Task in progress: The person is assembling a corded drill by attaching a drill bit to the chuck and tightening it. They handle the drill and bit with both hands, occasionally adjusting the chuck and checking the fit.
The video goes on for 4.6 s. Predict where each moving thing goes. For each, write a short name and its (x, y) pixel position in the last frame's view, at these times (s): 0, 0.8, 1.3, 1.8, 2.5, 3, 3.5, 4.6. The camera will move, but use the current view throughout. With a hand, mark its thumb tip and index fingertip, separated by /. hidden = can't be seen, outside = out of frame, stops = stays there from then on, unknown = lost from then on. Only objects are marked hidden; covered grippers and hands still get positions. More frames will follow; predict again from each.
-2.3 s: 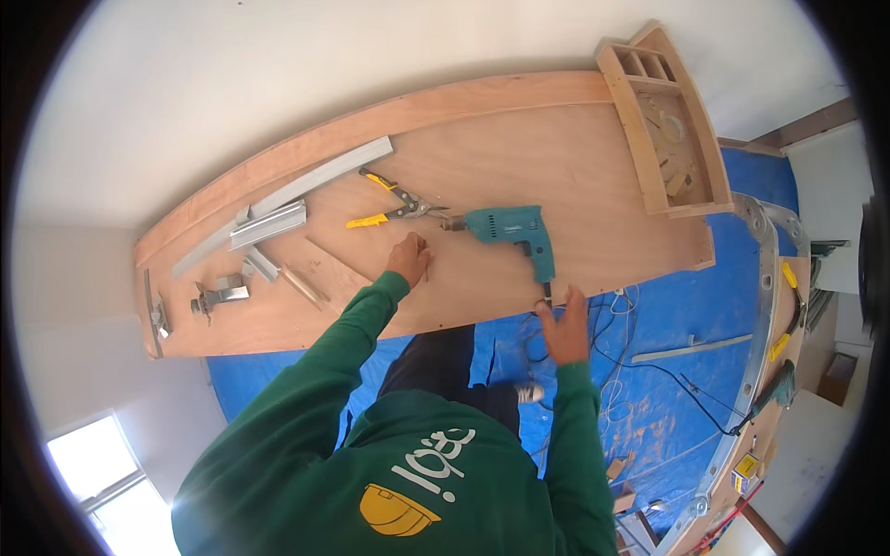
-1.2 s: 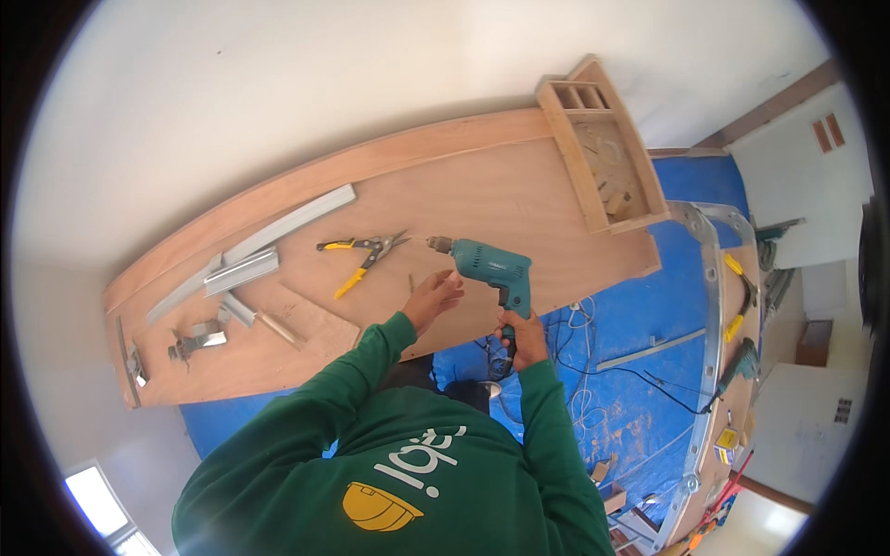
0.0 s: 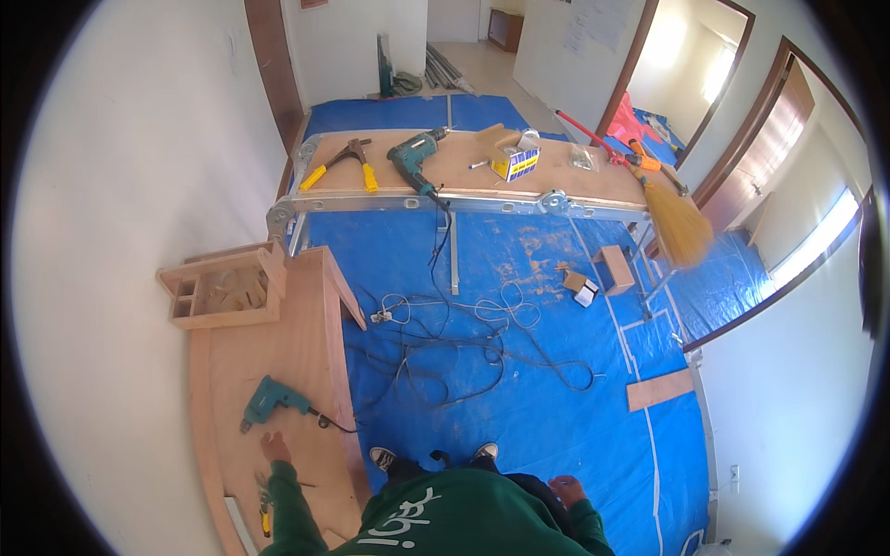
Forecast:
large dark teal and black corded drill: (413, 156) (421, 146) (413, 162) (394, 218) (327, 349) (269, 401) (274, 394) (306, 409)
chuck key: hidden hidden hidden hidden hidden hidden (288, 346) (267, 349)
thin silver drill bit: hidden hidden hidden (426, 135) (281, 269) (210, 351) (214, 344) (253, 328)
left hand: (269, 423)/(269, 418) (436, 149)/(411, 119) (418, 177)/(404, 149) (423, 231)/(393, 190) (363, 364)/(310, 325) (274, 421)/(255, 381) (279, 406)/(257, 374) (302, 425)/(289, 373)
right hand: (549, 480)/(553, 478) (556, 423)/(565, 417) (553, 393)/(563, 385) (446, 340)/(442, 308) (427, 437)/(419, 436) (426, 398)/(426, 404) (285, 338)/(283, 330) (272, 358)/(263, 347)

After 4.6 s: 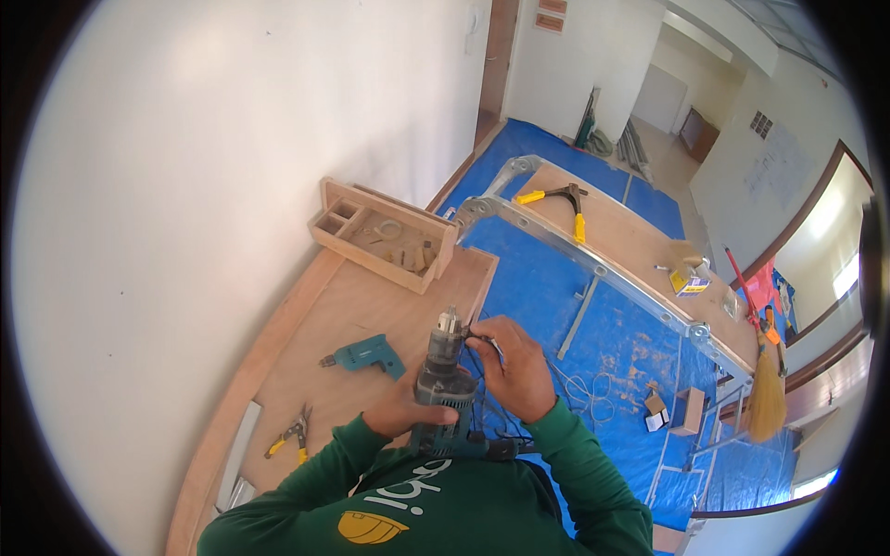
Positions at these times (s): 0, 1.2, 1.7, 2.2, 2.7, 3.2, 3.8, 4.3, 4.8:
large dark teal and black corded drill: (444, 396) (472, 411) (490, 412) (482, 441) (490, 413) (493, 400) (497, 405) (500, 410) (499, 415)
chuck key: (476, 335) (505, 351) (521, 321) (536, 331) (548, 340) (527, 336) (534, 333) (533, 339) (579, 334)
thin silver drill bit: (455, 304) hidden (498, 324) (499, 316) (499, 308) (502, 300) (512, 299) (518, 308) (514, 310)
left hand: (454, 414)/(456, 360) (466, 382)/(483, 372) (486, 349)/(510, 351) (469, 362)/(503, 389) (478, 346)/(501, 356) (474, 329)/(513, 358) (486, 329)/(521, 360) (486, 336)/(524, 357) (511, 355)/(522, 359)
right hand: (475, 345)/(473, 331) (500, 350)/(502, 365) (521, 330)/(526, 339) (495, 376)/(494, 366) (543, 337)/(540, 338) (527, 327)/(524, 340) (528, 327)/(527, 346) (541, 355)/(530, 345) (577, 336)/(569, 336)

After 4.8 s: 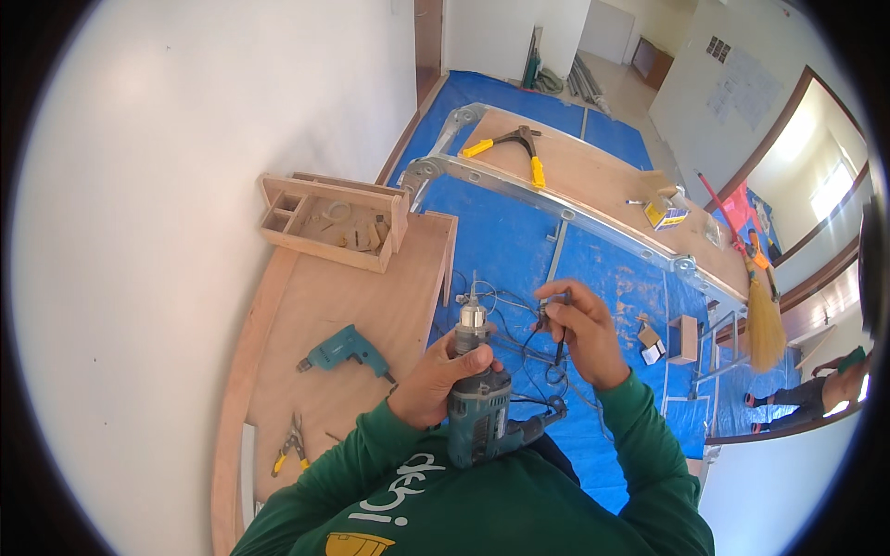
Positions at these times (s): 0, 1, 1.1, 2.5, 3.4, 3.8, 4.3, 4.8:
large dark teal and black corded drill: (478, 404) (446, 419) (443, 417) (430, 415) (465, 392) (474, 398) (457, 399) (443, 403)
chuck key: (553, 300) (441, 301) (432, 302) hidden hidden hidden hidden hidden
thin silver drill bit: (474, 285) (430, 322) (426, 320) hidden hidden hidden hidden hidden
left hand: (479, 339)/(494, 335) (432, 356)/(454, 354) (427, 359)/(447, 357) (375, 367)/(407, 365) (366, 367)/(410, 353) (395, 376)/(447, 354) (399, 352)/(445, 340) (337, 357)/(380, 341)
right hand: (550, 303)/(542, 303) (425, 288)/(427, 299) (418, 288)/(421, 299) (434, 388)/(431, 395) (454, 423)/(464, 381) (463, 427)/(475, 381) (451, 435)/(475, 386) (437, 438)/(463, 394)

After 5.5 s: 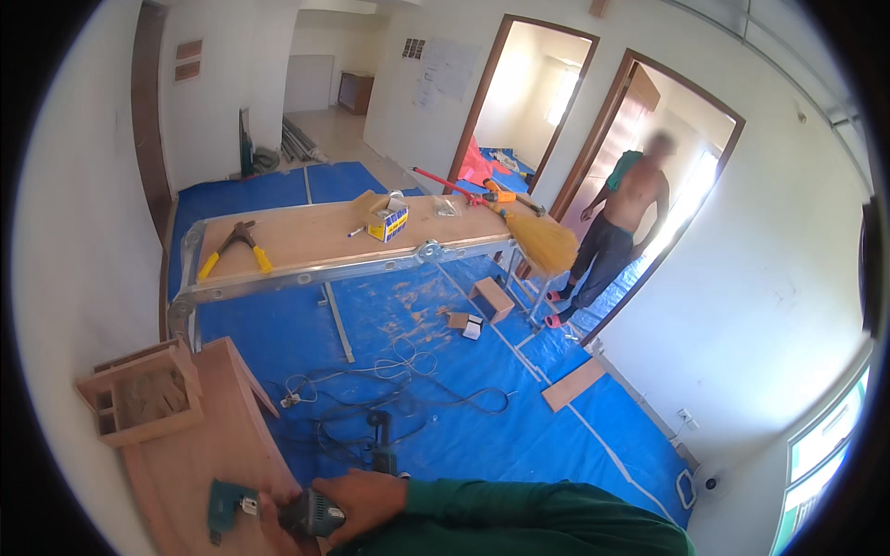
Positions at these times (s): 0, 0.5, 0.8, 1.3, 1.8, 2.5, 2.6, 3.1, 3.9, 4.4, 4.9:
small teal corded drill: (224, 506) (224, 506) (224, 506) (224, 506) (224, 506) (225, 485) (221, 475) (194, 447) stops
large dark teal and black corded drill: (311, 513) (330, 495) (319, 496) (303, 495) (287, 462) (438, 447) (464, 454) (493, 474) (409, 500) (303, 502) (265, 508)
long dark drill bit: outside outside outside outside outside outside outside outside (238, 538) hidden hidden
left hand: (258, 500)/(271, 481) (273, 473)/(268, 458) (259, 480)/(262, 472) (253, 489)/(257, 487) (255, 451)/(265, 450) (234, 513)/(201, 480) (227, 500)/(194, 468) (245, 531)/(217, 518) (220, 517)/(217, 507) (297, 515)/(285, 481) (267, 524)/(250, 490)
right hand: (338, 538)/(320, 488) (314, 441)/(315, 444) (294, 427)/(301, 423) (259, 456)/(247, 441) (294, 483)/(283, 447) (430, 466)/(428, 435) (453, 469)/(456, 440) (488, 472)/(486, 450) (406, 526)/(399, 479) (298, 523)/(305, 474) (267, 529)/(262, 476)

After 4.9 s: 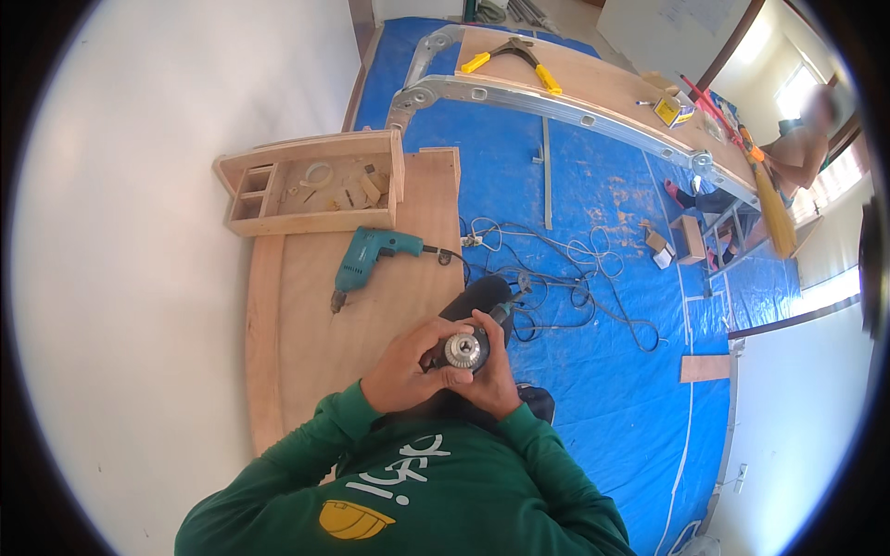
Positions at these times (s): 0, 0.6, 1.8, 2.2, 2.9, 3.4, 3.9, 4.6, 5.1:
large dark teal and black corded drill: (464, 354) (445, 356) (461, 351) (456, 346) (455, 346) (449, 345) (450, 344) (457, 348) (464, 349)
long dark drill bit: hidden hidden hidden (389, 307) (426, 299) (437, 317) (432, 313) (447, 322) (460, 322)
left hand: (471, 380)/(467, 328) (455, 390)/(443, 317) (422, 374)/(428, 335) (384, 293)/(397, 255) (428, 291)/(442, 248) (441, 322)/(453, 287) (460, 353)/(441, 312) (464, 357)/(454, 325) (442, 377)/(451, 306)
right hand: (436, 379)/(475, 312) (439, 382)/(450, 321) (440, 376)/(460, 319) (437, 369)/(458, 317) (435, 369)/(454, 317) (432, 366)/(450, 315) (438, 366)/(451, 315) (440, 364)/(451, 317) (444, 368)/(455, 321)

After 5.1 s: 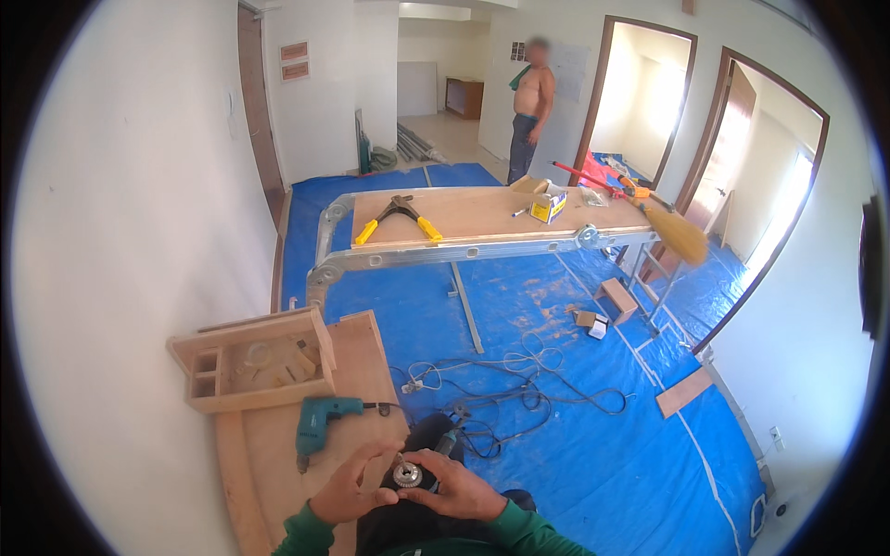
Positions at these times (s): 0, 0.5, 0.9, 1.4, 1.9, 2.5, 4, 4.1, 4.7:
large dark teal and black corded drill: (414, 475) (420, 479) (434, 488) (429, 480) (428, 481) (429, 478) (436, 483) (432, 487) (428, 490)
long dark drill bit: (400, 455) hidden hidden hidden hidden hidden (444, 486) stops
left hand: (402, 500)/(393, 445) (428, 506)/(433, 457) (444, 509)/(450, 472) (440, 502)/(444, 468) (442, 500)/(441, 459) (445, 506)/(440, 463) (456, 509)/(446, 479) (453, 511)/(440, 478) (439, 520)/(440, 479)
right hand: (403, 494)/(400, 456) (406, 494)/(418, 457) (416, 505)/(424, 452) (418, 497)/(430, 442) (418, 494)/(426, 444) (421, 495)/(437, 444) (459, 491)/(440, 487) stops

